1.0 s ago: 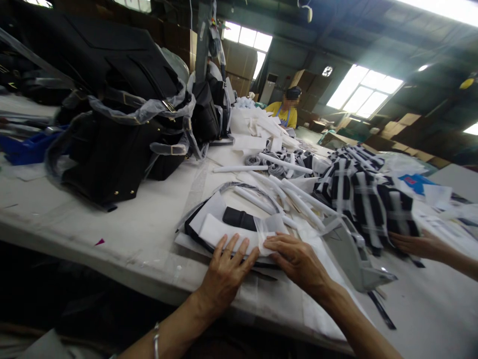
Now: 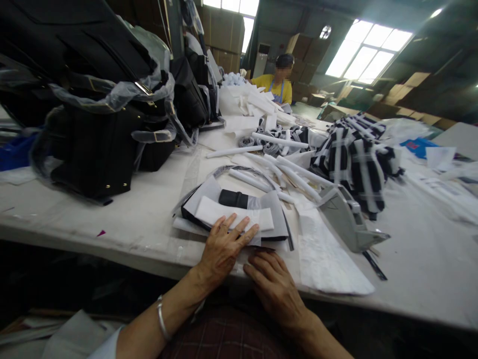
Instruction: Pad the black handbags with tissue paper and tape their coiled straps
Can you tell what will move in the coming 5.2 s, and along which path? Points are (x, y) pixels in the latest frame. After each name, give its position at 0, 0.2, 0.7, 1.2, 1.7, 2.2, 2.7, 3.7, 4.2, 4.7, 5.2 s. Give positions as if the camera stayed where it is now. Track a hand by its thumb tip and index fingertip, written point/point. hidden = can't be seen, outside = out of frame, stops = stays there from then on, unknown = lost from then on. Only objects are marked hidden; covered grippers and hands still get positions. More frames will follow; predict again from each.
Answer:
translucent plastic strip: (253, 217) (250, 261) (256, 241) (255, 252) (254, 258) (255, 267) (254, 265) (249, 272) (258, 224) stops
left hand: (243, 239)/(258, 228) (242, 238)/(258, 228) (245, 240)/(259, 228) (248, 238)/(260, 227) (243, 239)/(256, 228) (251, 243)/(259, 232) (248, 245)/(257, 242) (251, 242)/(258, 239) (253, 250)/(258, 240) (251, 231)/(256, 229) (250, 236)/(257, 233)
right hand: (256, 278)/(244, 268) (265, 271)/(251, 266) (258, 229)/(247, 232) (243, 192)/(254, 202) (252, 222)/(247, 218) (257, 239)/(253, 237) (271, 270)/(264, 266) (260, 302)/(247, 298) (273, 236)/(257, 234) (260, 214)/(260, 219) (289, 243)/(286, 250)

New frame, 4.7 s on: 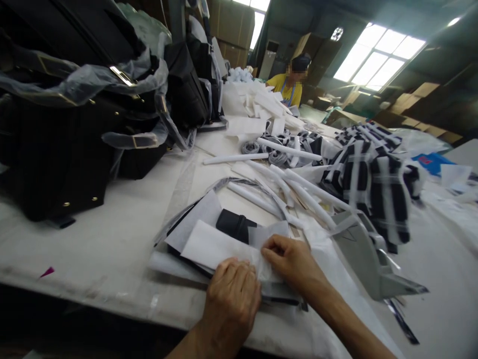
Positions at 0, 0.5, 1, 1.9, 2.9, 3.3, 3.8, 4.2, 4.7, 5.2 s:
black handbag padded with white tissue: (226, 245) (231, 247) (229, 247) (230, 249) (232, 249) (235, 249) (225, 248) (227, 247) (231, 246) (234, 251)
translucent plastic strip: (259, 258) (261, 266) (257, 318) (256, 326) (253, 332) (256, 342) (265, 267) (264, 258) (264, 250) (267, 255)
left hand: (254, 280)/(260, 277) (251, 289)/(262, 285) (255, 296)/(261, 278) (252, 297)/(261, 293) (252, 295)/(260, 291) (251, 296)/(259, 292) (258, 294)/(262, 290) (253, 279)/(261, 278) (258, 285)/(270, 276) (269, 298)/(272, 278)
right hand: (266, 250)/(265, 258) (320, 347)/(310, 346) (265, 289)/(261, 293) (273, 351)/outside (282, 343)/(270, 340) outside (264, 266)/(268, 278) (267, 251)/(267, 259) (264, 251)/(266, 254) (302, 240)/(300, 241)

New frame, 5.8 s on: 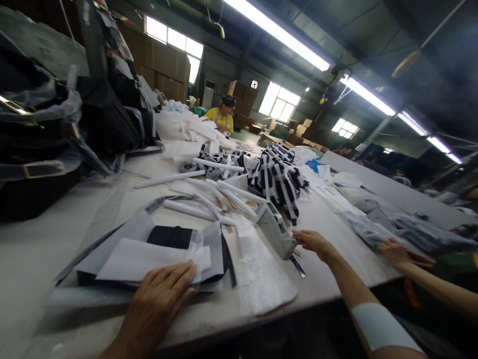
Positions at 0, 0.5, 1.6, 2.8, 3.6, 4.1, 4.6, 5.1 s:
black handbag padded with white tissue: (153, 257) (155, 257) (157, 260) (162, 257) (153, 259) (159, 259) (162, 266) (165, 266)
translucent plastic strip: (196, 252) (198, 251) (192, 256) (200, 253) (189, 245) (192, 249) (195, 254) (195, 254)
left hand: (190, 284)/(198, 269) (192, 284)/(199, 268) (186, 287)/(196, 271) (187, 287)/(196, 271) (157, 303)/(169, 291) (106, 308)/(108, 272) (105, 324)/(110, 309) (108, 321)/(108, 319)
right hand: (291, 230)/(293, 238) (300, 226)/(302, 232) (196, 256)/(198, 258) (200, 231)/(202, 225) (162, 271)/(162, 273) (163, 291)/(159, 260) (149, 295)/(143, 273) (129, 318)/(131, 290)

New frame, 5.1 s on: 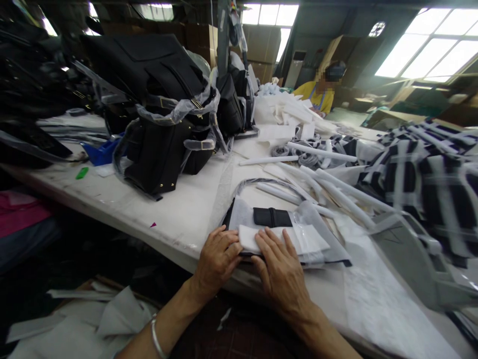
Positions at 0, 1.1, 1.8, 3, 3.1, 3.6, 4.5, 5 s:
left hand: (243, 250)/(243, 249) (235, 256)/(251, 245) (240, 254)/(250, 248) (239, 252)/(249, 248) (240, 252)/(249, 248) (241, 254)/(251, 247) (247, 249)/(255, 241) (247, 243)/(255, 236)
right hand: (255, 256)/(253, 238) (258, 258)/(250, 240) (262, 260)/(253, 241) (284, 255)/(296, 219) (279, 255)/(290, 221) (256, 257)/(251, 243) (249, 254)/(253, 234) (251, 250)/(254, 231)

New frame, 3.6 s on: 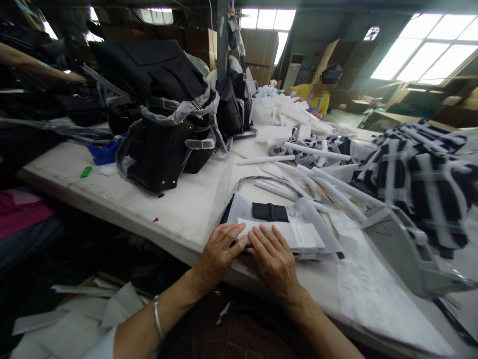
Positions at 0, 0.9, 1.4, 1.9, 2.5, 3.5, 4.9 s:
black handbag padded with white tissue: (276, 227) (281, 226) (282, 226) (288, 224) (273, 216) (270, 206) (269, 199)
translucent plastic strip: (296, 229) (296, 229) (296, 229) (296, 229) (289, 220) (288, 207) (286, 196)
translucent plastic strip: hidden hidden hidden hidden (382, 260) (266, 289) (289, 251)
left hand: (240, 246)/(249, 239) (245, 241)/(253, 234) (245, 236)/(253, 229) (247, 232)/(261, 225) (230, 227)/(236, 214) (229, 223)/(231, 210) (233, 218)/(231, 205)
right hand: (253, 248)/(249, 235) (247, 246)/(251, 228) (249, 242)/(252, 224) (262, 230)/(258, 227) (378, 257)/(373, 255) (262, 289)/(260, 287) (298, 266)/(301, 267)

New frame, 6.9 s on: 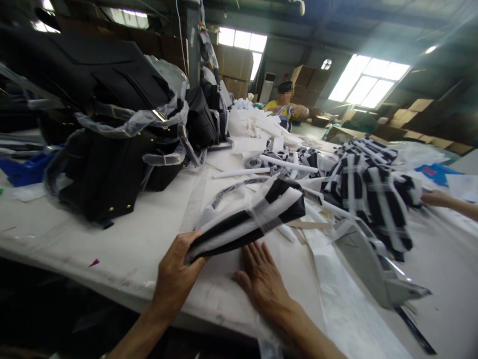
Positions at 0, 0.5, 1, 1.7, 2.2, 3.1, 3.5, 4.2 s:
black handbag padded with white tissue: (246, 219) (259, 241) (242, 240) (236, 246) (232, 246) (243, 248) stops
translucent plastic strip: (262, 213) (273, 250) stops
translucent plastic strip: (267, 329) (224, 298) (224, 298) (214, 200) (190, 219) (204, 286) (204, 298) (206, 309)
left hand: (204, 248)/(203, 233) (226, 265)/(236, 253) (209, 264)/(220, 253) (207, 271)/(218, 259) (206, 271)/(218, 258) (203, 271)/(218, 255) (206, 273)/(217, 257) (212, 283)/(215, 254)
right hand: (237, 273)/(241, 241) (254, 270)/(247, 269) (234, 210)/(240, 208) (224, 191)/(231, 193) (218, 206)/(223, 210) (215, 274)/(198, 274) (212, 294)/(202, 285) (216, 268)/(209, 273)

